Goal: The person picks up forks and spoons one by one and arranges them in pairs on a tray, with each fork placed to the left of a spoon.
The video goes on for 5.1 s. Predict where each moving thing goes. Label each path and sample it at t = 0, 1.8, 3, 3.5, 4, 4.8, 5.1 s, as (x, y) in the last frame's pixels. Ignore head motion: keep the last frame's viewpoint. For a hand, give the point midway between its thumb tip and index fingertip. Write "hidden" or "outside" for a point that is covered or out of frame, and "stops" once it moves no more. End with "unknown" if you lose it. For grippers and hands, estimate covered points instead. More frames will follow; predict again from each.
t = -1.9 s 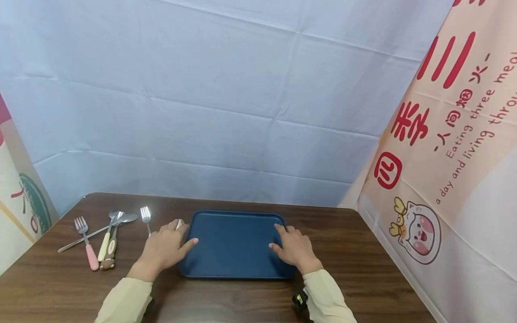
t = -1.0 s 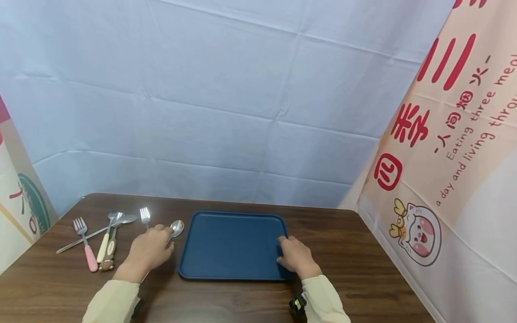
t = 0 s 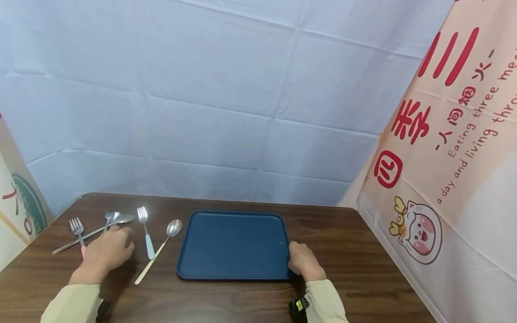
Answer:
pink-handled fork: (82, 243) hidden hidden hidden (103, 236) (139, 235) (150, 235)

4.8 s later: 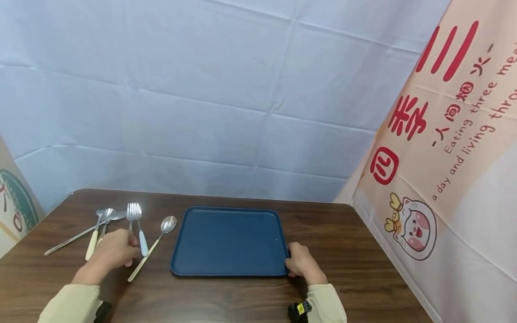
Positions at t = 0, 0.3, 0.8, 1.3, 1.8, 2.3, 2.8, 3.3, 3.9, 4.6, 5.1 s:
pink-handled fork: (131, 231) (143, 231) (168, 231) (186, 235) stops
left hand: (142, 250) (153, 248) (176, 248) (192, 251) (193, 253) (191, 257) (190, 256) (198, 252) (194, 253) (169, 256) (158, 259)

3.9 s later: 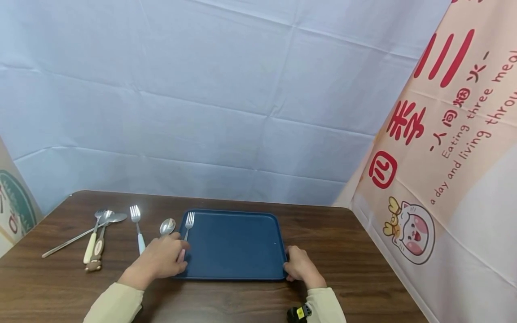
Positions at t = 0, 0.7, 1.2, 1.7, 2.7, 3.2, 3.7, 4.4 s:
left hand: (193, 256) (168, 259) (157, 261) (152, 259) (147, 261) (147, 266) (151, 267) (152, 258)

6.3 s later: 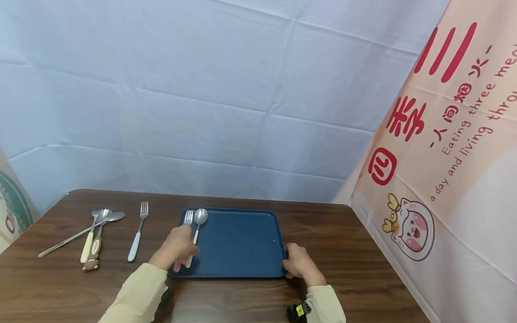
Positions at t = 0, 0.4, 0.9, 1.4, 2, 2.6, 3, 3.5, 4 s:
left hand: (198, 249) (201, 248) (203, 248) (204, 250) (203, 249) (207, 250) (212, 251) (206, 249) (192, 247)

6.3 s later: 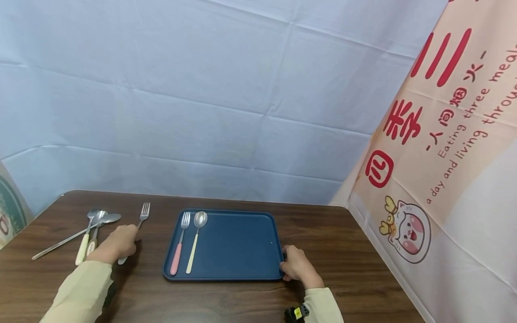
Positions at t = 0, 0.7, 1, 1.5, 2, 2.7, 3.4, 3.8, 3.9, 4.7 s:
light-blue-handled fork: hidden (136, 228) (138, 228) (142, 229) (155, 230) (176, 234) (197, 238) (204, 238) (206, 239) (217, 242)

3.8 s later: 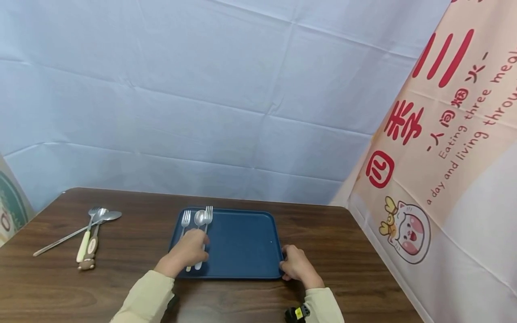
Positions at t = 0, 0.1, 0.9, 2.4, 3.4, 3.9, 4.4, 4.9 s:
light-blue-handled fork: (204, 237) (206, 238) (217, 241) stops
left hand: (213, 250) (215, 250) (226, 253) (228, 253) (226, 254) (217, 249) (198, 244) (181, 243)

